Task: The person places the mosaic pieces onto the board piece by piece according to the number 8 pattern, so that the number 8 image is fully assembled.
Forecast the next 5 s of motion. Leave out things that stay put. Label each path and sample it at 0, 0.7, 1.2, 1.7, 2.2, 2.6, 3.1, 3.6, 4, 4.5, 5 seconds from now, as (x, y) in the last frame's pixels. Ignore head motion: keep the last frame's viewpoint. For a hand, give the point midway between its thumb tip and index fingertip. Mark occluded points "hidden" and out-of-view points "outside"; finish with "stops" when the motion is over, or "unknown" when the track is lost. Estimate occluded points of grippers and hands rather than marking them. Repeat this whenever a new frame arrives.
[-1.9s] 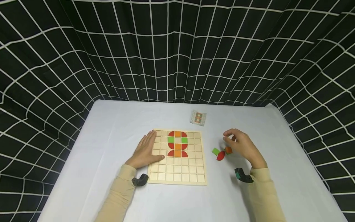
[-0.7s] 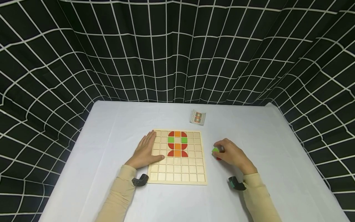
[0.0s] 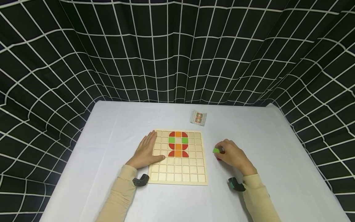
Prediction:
green square tile: (216, 150) (219, 143) (214, 139) (207, 138) (194, 142) (191, 145) (185, 153) (185, 159) stops
right hand: (219, 151) (222, 145) (218, 140) (210, 139) (196, 144) (193, 146) (188, 155) (187, 160) (186, 162) (193, 154) (221, 144)

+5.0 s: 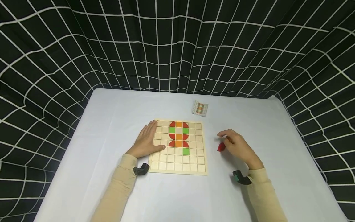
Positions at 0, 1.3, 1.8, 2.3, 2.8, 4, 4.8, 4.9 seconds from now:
green square tile: hidden (230, 143) (229, 143) (219, 131) (197, 127) (174, 145) (171, 150) (171, 150)
right hand: (224, 137) (233, 144) (233, 144) (225, 132) (202, 128) (178, 145) (175, 149) (175, 149)

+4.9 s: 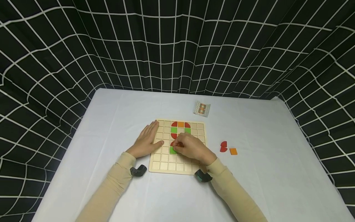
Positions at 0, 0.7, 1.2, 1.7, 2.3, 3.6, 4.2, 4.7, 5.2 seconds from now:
red quarter-circle tile: (224, 144) (224, 144) (224, 144) (224, 145) hidden (217, 130) (209, 134) (201, 140) (193, 148)
right hand: (177, 149) (182, 144) (213, 131) (227, 142) (225, 144) (219, 131) (213, 133) (205, 140) (198, 149)

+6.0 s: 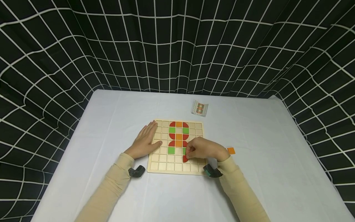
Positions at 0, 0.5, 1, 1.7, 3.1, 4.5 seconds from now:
orange square tile: (231, 150) (231, 150) (231, 150) (231, 150) (231, 151) (215, 135)
right hand: (191, 158) (192, 158) (191, 158) (191, 151) (235, 148) (222, 136)

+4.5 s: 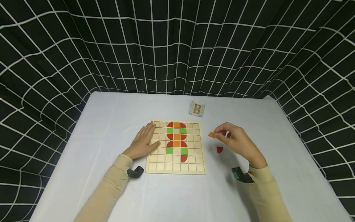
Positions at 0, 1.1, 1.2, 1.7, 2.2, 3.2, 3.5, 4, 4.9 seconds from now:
orange square tile: (212, 134) (191, 136) (189, 138) (183, 143) (179, 148) (177, 158) stops
right hand: (219, 135) (196, 137) (195, 138) (187, 143) (184, 148) (180, 157) (180, 157) (181, 157) (213, 138)

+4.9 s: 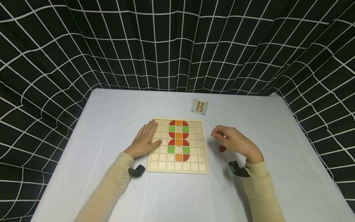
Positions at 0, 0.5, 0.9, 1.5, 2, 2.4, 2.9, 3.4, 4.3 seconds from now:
red quarter-circle tile: (222, 149) (222, 149) (222, 149) (213, 142) (212, 144) (210, 141) (207, 138) (202, 134) (181, 137)
right hand: (216, 138) (227, 144) (225, 148) (216, 143) (216, 146) (215, 145) (212, 139) (207, 136) (184, 137)

